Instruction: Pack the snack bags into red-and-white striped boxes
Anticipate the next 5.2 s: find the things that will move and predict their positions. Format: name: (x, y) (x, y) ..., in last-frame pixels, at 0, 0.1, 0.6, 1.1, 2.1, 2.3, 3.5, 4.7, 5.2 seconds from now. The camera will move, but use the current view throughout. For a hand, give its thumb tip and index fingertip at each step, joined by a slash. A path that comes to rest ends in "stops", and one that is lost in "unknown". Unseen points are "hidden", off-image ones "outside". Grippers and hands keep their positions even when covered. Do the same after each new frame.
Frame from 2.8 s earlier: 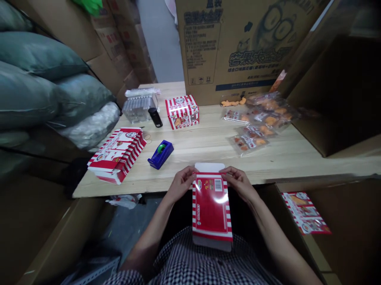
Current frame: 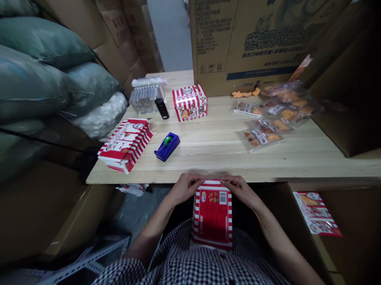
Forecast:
red-and-white striped box: (213, 215) (213, 215) (213, 214) (214, 216) (212, 221) (209, 216) (206, 208) (206, 167) (211, 167)
left hand: (206, 181)/(211, 179) (205, 183)/(212, 181) (206, 182)/(207, 184) (208, 185)/(207, 188) (202, 197)/(208, 190) (197, 191)/(202, 187) unknown
right hand: (221, 182)/(215, 181) (223, 184)/(215, 182) (220, 183)/(213, 183) (219, 187)/(215, 188) (224, 196)/(218, 189) (218, 190)/(212, 185) (228, 187)/(224, 180) (217, 174)/(210, 168) (225, 175)/(218, 171)

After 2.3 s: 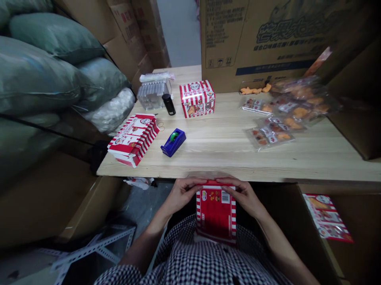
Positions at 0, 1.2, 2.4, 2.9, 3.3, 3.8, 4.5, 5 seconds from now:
red-and-white striped box: (216, 211) (212, 202) (215, 161) (223, 160) (228, 186) (214, 167) (215, 153) (216, 155)
clear snack bag: (269, 136) (269, 136) (269, 136) (269, 136) (269, 136) (269, 136) (283, 123) (291, 118)
right hand: (224, 187)/(218, 181) (234, 184)/(231, 176) (224, 171)/(217, 164) (233, 171)/(226, 166) (244, 160)/(244, 159) (237, 157)/(236, 156) (277, 139)/(274, 136) (314, 138)/(314, 143)

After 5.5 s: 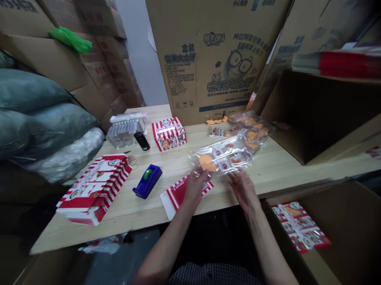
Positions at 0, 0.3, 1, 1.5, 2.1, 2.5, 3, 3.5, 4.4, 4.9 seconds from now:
red-and-white striped box: (185, 192) (185, 192) (183, 192) (188, 200) (188, 199) (175, 202) (191, 196) stops
clear snack bag: (223, 158) (204, 184) (110, 240) (128, 238) (148, 209) (155, 194) (187, 182) stops
left hand: (210, 170)/(208, 166) (185, 191)/(162, 166) (120, 243)/(121, 237) (140, 232)/(142, 232) (154, 204)/(147, 197) (163, 199)/(167, 191) (182, 191)/(184, 179) (176, 185)/(186, 178) (175, 180)/(183, 175) (183, 182)/(188, 177)
right hand: (240, 170)/(237, 168) (214, 191)/(213, 188) (192, 211)/(171, 186) (194, 218)/(173, 190) (191, 215)/(176, 185) (181, 215)/(177, 180) (190, 199)/(221, 174) (212, 180)/(212, 181) (206, 180)/(211, 180) (209, 176)/(205, 173)

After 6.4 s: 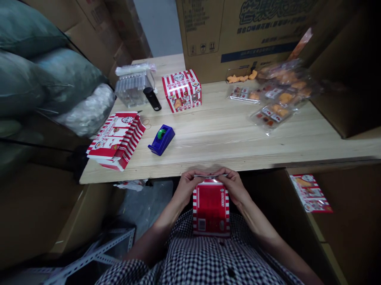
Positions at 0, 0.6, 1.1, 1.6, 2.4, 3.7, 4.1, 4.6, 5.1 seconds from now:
red-and-white striped box: (211, 206) (211, 208) (213, 206) (212, 206) (213, 209) (217, 191) (213, 154) (212, 151) (210, 146)
left hand: (207, 179)/(208, 176) (201, 182)/(207, 179) (207, 179)/(213, 173) (207, 180)/(212, 177) (205, 186)/(211, 181) (149, 147)/(151, 151) (151, 152)/(152, 154) (211, 147)/(195, 133) (208, 146)/(194, 130)
right hand: (214, 177)/(216, 177) (222, 183)/(218, 181) (221, 179)/(215, 175) (219, 180)/(214, 177) (224, 189)/(215, 182) (231, 179)/(228, 170) (228, 154)/(226, 145) (219, 156)/(218, 142) (220, 154)/(213, 141)

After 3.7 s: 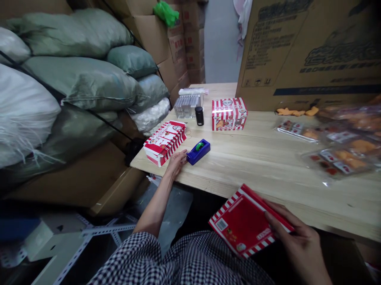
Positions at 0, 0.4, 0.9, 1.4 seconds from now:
red-and-white striped box: (247, 222) (255, 181) (253, 178) (251, 171)
left hand: (189, 154)/(188, 157) (191, 158)/(190, 160) (254, 173)/(237, 154) (247, 171)/(235, 151)
right hand: (268, 216)/(265, 204) (272, 186)/(272, 176) (259, 184)/(262, 171) (260, 184)/(258, 168)

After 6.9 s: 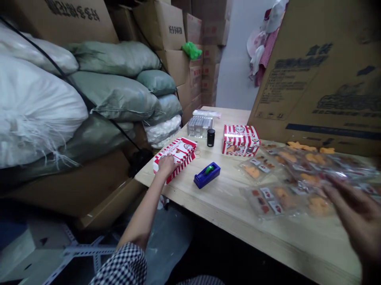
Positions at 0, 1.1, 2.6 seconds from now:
red-and-white striped box: (176, 154) (264, 249) (253, 226)
left hand: (180, 160)/(174, 158) (256, 230)/(252, 219) (272, 259)/(253, 221)
right hand: (318, 196)/(320, 182) (278, 264)/(265, 245) (244, 271)/(280, 236)

